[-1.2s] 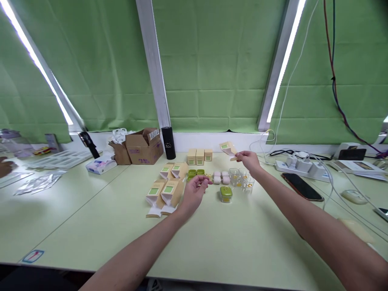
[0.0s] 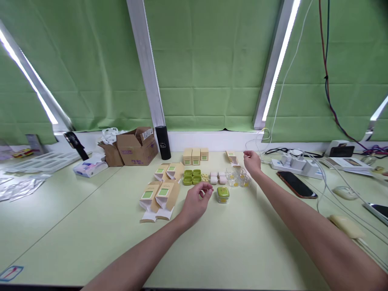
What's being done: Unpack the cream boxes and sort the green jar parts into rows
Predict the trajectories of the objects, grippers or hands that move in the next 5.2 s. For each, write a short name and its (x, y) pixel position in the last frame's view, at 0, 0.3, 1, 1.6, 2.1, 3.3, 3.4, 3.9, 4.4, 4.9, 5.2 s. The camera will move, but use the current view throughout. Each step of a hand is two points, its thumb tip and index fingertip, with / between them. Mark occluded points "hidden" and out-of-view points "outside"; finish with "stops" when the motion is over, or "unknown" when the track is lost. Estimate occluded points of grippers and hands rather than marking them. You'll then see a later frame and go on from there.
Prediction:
green square jar shell: (223, 193) (223, 193) (219, 192) (218, 182) (218, 182) (214, 186) (215, 186) (214, 189) (213, 189) (213, 189) (204, 179)
clear plastic jar cover: (223, 200) (223, 200) (220, 199) (220, 188) (221, 187) (220, 185) (220, 186) (219, 191) stops
left hand: (212, 189)/(214, 191) (213, 195)/(214, 188) (219, 200)/(219, 185) (212, 182)/(213, 178) (211, 185)/(212, 179) (208, 185)/(207, 184) (208, 186)/(208, 185) (209, 187)/(210, 188) (208, 187)/(209, 188) (208, 185)/(209, 186) (201, 176)/(198, 178)
right hand: (245, 156)/(243, 154) (235, 166)/(233, 164) (222, 183)/(222, 182) (224, 180)/(219, 182) (223, 180)/(218, 183) (217, 193)/(221, 175) (217, 193)/(220, 176) (215, 197)/(215, 179) (215, 198)/(214, 178) (216, 197)/(214, 178) (219, 196)/(216, 182)

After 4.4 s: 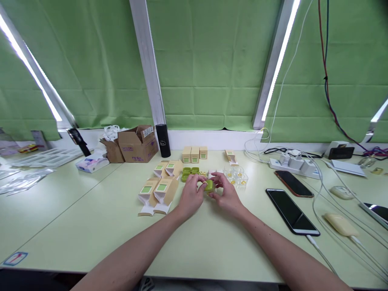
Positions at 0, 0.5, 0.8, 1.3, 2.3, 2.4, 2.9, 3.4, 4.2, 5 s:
green square jar shell: (209, 185) (209, 184) (201, 175) (200, 176) (201, 179) (201, 179) (200, 178) (207, 179) (210, 180) (211, 182)
clear plastic jar cover: (213, 188) (212, 189) (211, 187) (225, 180) (246, 187) stops
white inner jar cup: hidden hidden (206, 177) (204, 178) (205, 180) (206, 180) (206, 179) (212, 180) (215, 180) (212, 182)
left hand: (205, 183)/(206, 184) (205, 182)/(205, 182) (198, 172)/(195, 175) (197, 172)/(194, 176) (200, 173)/(196, 177) (200, 174)/(196, 178) (200, 176)/(197, 180) (199, 173)/(198, 182) (203, 176)/(199, 176) (210, 182)/(209, 177)
right hand: (210, 193)/(210, 175) (212, 193)/(211, 175) (214, 192)/(212, 178) (231, 186)/(230, 188) (252, 189)/(248, 181) (249, 184)/(244, 174) (214, 185)/(205, 176) (212, 183)/(210, 175) (212, 181)/(215, 177) (212, 187)/(211, 176)

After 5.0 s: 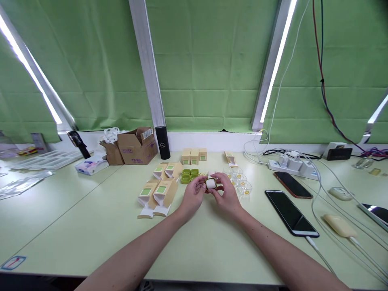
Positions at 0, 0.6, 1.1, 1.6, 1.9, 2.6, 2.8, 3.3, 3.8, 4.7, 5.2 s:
green square jar shell: (210, 184) (206, 184) (206, 184) (206, 185) (204, 185) (206, 184) (206, 184) (206, 185) (205, 185) (208, 183) (203, 178)
white inner jar cup: (211, 184) (209, 184) (209, 184) (210, 184) (209, 184) (211, 185) (211, 186) (211, 186) (210, 186) (213, 181) (224, 174)
left hand: (209, 184)/(209, 179) (206, 186)/(209, 179) (206, 185)/(208, 180) (208, 191)/(209, 178) (206, 189)/(206, 181) (208, 185)/(209, 179) (208, 185)/(209, 180) (208, 186)/(210, 181) (207, 186)/(211, 182) (210, 188)/(208, 179) (205, 182)/(201, 173)
right hand: (211, 188)/(210, 177) (212, 187)/(206, 179) (212, 188)/(205, 179) (215, 189)/(207, 178) (209, 188)/(210, 181) (212, 189)/(208, 181) (212, 189)/(208, 181) (211, 190)/(206, 182) (212, 190)/(205, 183) (213, 181)/(211, 178) (228, 171)/(222, 172)

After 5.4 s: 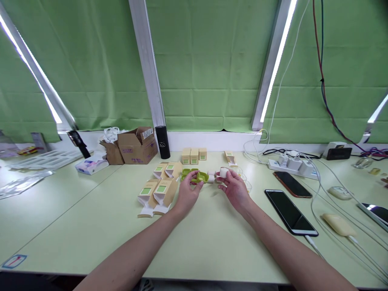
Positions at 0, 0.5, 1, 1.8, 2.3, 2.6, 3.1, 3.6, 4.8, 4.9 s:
green square jar shell: (203, 177) (203, 178) (203, 177) (204, 177) (204, 178) (206, 178) (212, 183) stops
white inner jar cup: (223, 172) (223, 173) (222, 179) (220, 184) stops
small gold ring fitting: hidden hidden hidden hidden hidden hidden hidden (216, 184) (206, 184) (206, 184)
left hand: (204, 181)/(200, 172) (204, 181)/(200, 172) (204, 181)/(199, 172) (204, 182)/(200, 173) (206, 183)/(201, 174) (209, 185)/(202, 175) (215, 188)/(208, 183) (210, 184)/(205, 181) (208, 186)/(207, 183) (208, 186)/(207, 184)
right hand: (227, 171)/(223, 171) (219, 176)/(223, 167) (226, 184)/(220, 178) (227, 187)/(220, 186) (226, 187)/(219, 181) (217, 187)/(213, 176) (214, 189)/(211, 177) (213, 189)/(213, 176) (212, 191)/(212, 179) (212, 191)/(212, 179)

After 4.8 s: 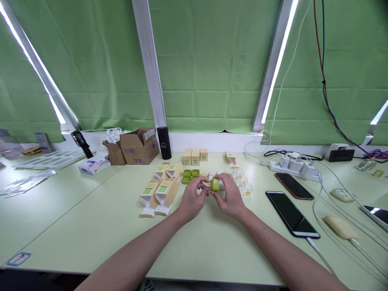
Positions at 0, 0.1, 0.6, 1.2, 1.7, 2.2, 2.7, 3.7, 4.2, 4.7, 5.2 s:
right hand: (213, 192)/(213, 180) (213, 192)/(213, 180) (212, 193)/(211, 182) (211, 194)/(211, 183) (212, 192)/(211, 179) (214, 186)/(213, 173) (217, 189)/(211, 180) (219, 186)/(213, 187) stops

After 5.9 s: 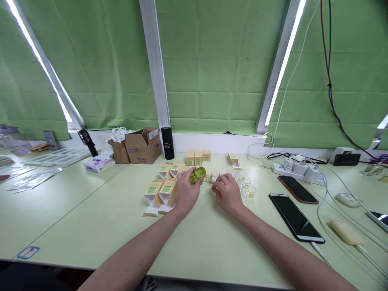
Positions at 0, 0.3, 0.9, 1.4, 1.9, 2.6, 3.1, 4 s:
green square jar shell: (200, 172) (200, 172) (200, 172) (199, 173) (199, 174) (199, 175) (199, 179) (200, 187)
left hand: (201, 178)/(196, 167) (200, 177)/(196, 168) (201, 177)/(196, 169) (200, 174)/(197, 172) (196, 171)/(197, 177) (199, 173)/(197, 179) (197, 185)/(200, 191) (193, 195)/(195, 198)
right hand: (217, 187)/(213, 189) (212, 186)/(210, 189) (211, 184)/(210, 185) (211, 185)/(210, 185) (206, 203)/(205, 203) (206, 207)/(204, 208) stops

